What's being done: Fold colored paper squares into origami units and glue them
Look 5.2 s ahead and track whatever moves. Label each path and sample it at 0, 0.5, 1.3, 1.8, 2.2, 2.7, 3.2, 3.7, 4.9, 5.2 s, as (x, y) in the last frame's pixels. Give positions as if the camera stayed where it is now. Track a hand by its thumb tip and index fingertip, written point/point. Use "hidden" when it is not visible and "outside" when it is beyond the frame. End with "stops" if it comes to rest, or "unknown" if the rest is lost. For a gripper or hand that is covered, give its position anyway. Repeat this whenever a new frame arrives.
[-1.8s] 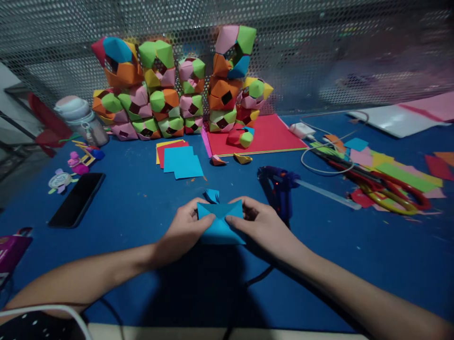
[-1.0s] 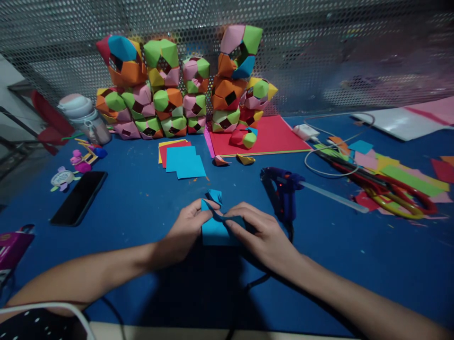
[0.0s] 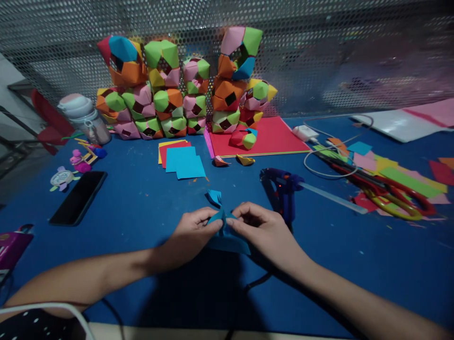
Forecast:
left hand: (223, 219)/(226, 231) (223, 219)/(223, 225) (225, 218)/(221, 218) (226, 225)/(221, 223) (223, 227)/(221, 226) (218, 227)/(223, 221) (222, 227)/(224, 220) (228, 229)/(226, 217) (221, 221)/(226, 226) (222, 222)/(225, 223)
right hand: (228, 220)/(233, 224) (227, 223)/(227, 224) (228, 224)/(229, 233) (229, 222)/(228, 229) (231, 225)/(225, 226) (238, 226)/(222, 227) (230, 226)/(223, 222) (231, 222)/(227, 225) (229, 225)/(224, 224) (231, 221)/(225, 224)

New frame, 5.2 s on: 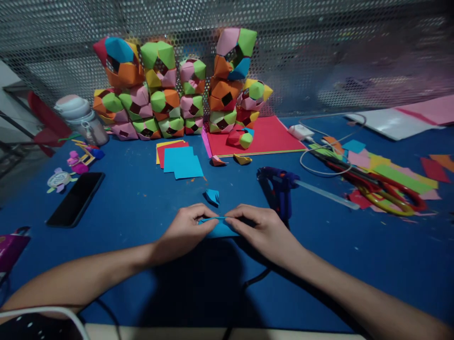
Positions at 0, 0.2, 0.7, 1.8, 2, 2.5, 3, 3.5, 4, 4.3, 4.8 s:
blue paper square: (220, 228) (219, 231) (219, 229) (218, 238) (220, 242) (221, 239) (220, 241) (223, 240) (220, 244) (222, 236) (223, 241)
left hand: (219, 221)/(222, 222) (222, 219)/(223, 221) (220, 219)/(219, 223) (220, 226)/(221, 234) (221, 229)/(219, 237) (220, 230)/(223, 236) (221, 227)/(222, 231) (217, 227)/(212, 226) stops
right hand: (228, 220)/(223, 223) (228, 220)/(222, 220) (229, 216)/(226, 223) (226, 227)/(223, 231) (227, 228)/(223, 234) (231, 229)/(227, 234) (229, 227)/(223, 223) (228, 227)/(231, 231) (227, 230)/(230, 231) (228, 226)/(228, 228) (233, 231)/(222, 233)

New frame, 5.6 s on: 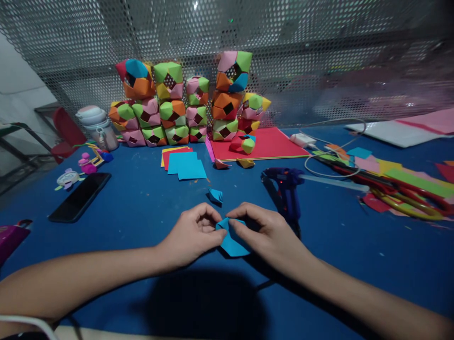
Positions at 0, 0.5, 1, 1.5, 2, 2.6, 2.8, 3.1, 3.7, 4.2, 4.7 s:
blue paper square: (231, 238) (229, 237) (233, 239) (223, 218) (219, 224) (217, 223) (220, 223) (216, 223) (221, 222) (220, 227) (219, 227)
left hand: (228, 232)/(221, 224) (223, 224)/(219, 224) (224, 225)/(221, 229) (220, 218)/(212, 216) (224, 219)/(216, 218) (225, 218)/(218, 219) (223, 216)/(221, 218) (223, 212)/(225, 219) (222, 214)/(222, 218) (222, 215)/(222, 221) (220, 213)/(224, 216)
right hand: (233, 222)/(226, 223) (231, 222)/(226, 226) (233, 224)/(228, 227) (229, 220)/(228, 208) (235, 222)/(232, 225) (230, 224)/(223, 223) (234, 219)/(225, 220) (230, 222)/(221, 221) (229, 216)/(225, 213) (230, 219)/(223, 217) (228, 215)/(223, 218)

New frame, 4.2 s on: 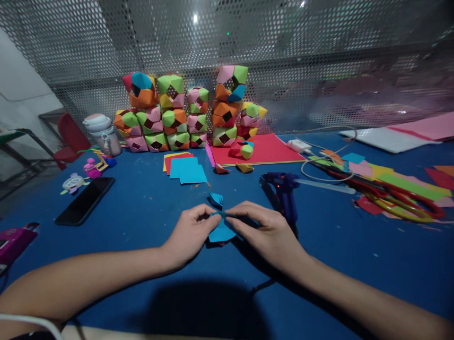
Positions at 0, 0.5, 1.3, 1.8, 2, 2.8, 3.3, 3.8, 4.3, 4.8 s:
blue paper square: (221, 229) (221, 228) (226, 230) (222, 233) (223, 228) (222, 223) (224, 226) (224, 231) (226, 238) (222, 228)
left hand: (223, 217)/(223, 223) (221, 216)/(225, 218) (225, 217)/(224, 218) (223, 217)/(224, 219) (222, 215)/(222, 218) (221, 214)/(222, 217) (222, 216)/(226, 222) (226, 221)/(225, 228) (226, 230)/(222, 233) (223, 222)/(220, 225)
right hand: (231, 221)/(224, 219) (229, 217)/(224, 220) (230, 217)/(233, 225) (228, 220)/(231, 228) (231, 216)/(234, 228) (229, 219)/(226, 219) (232, 217)/(230, 225) (231, 220)/(230, 227) (229, 222)/(228, 229) (230, 220)/(231, 230)

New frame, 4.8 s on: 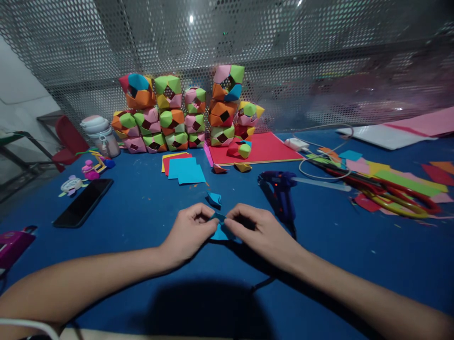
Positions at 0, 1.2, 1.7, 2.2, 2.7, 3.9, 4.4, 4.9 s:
blue paper square: (221, 228) (221, 229) (218, 226) (226, 220) (236, 196) (223, 231) (226, 219) (233, 203)
small blue origami unit: (214, 198) (214, 198) (214, 198) (214, 198) (213, 202) (209, 214) (215, 207) (210, 214)
left hand: (221, 221)/(218, 224) (223, 222)/(223, 222) (220, 224)/(217, 226) (219, 214)/(220, 205) (214, 201)/(212, 205) (218, 214)/(217, 202) (221, 212)/(222, 207) (217, 208)/(212, 204)
right hand: (228, 220)/(229, 229) (229, 221)/(233, 233) (227, 223)/(227, 230) (235, 210)/(233, 216) (240, 193)/(233, 192) (228, 217)/(224, 223) (232, 210)/(228, 217) (238, 197)/(242, 203)

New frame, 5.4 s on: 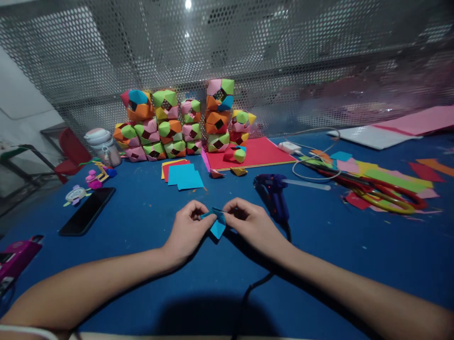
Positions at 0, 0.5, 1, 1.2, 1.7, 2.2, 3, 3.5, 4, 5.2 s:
left hand: (216, 215)/(208, 217) (215, 211)/(214, 213) (217, 220)/(219, 220) (220, 225)/(221, 218) (214, 218)/(217, 217) (213, 221)/(216, 219) (214, 217)/(213, 217) (215, 220)/(216, 217) (216, 221)/(214, 220) (217, 220)/(213, 221)
right hand: (222, 213)/(225, 218) (221, 211)/(220, 216) (222, 220)/(225, 227) (224, 217)/(229, 225) (221, 221)/(223, 224) (222, 222)/(225, 229) (226, 211)/(232, 227) (224, 222)/(236, 235) (224, 212)/(226, 222) (222, 219)/(228, 226)

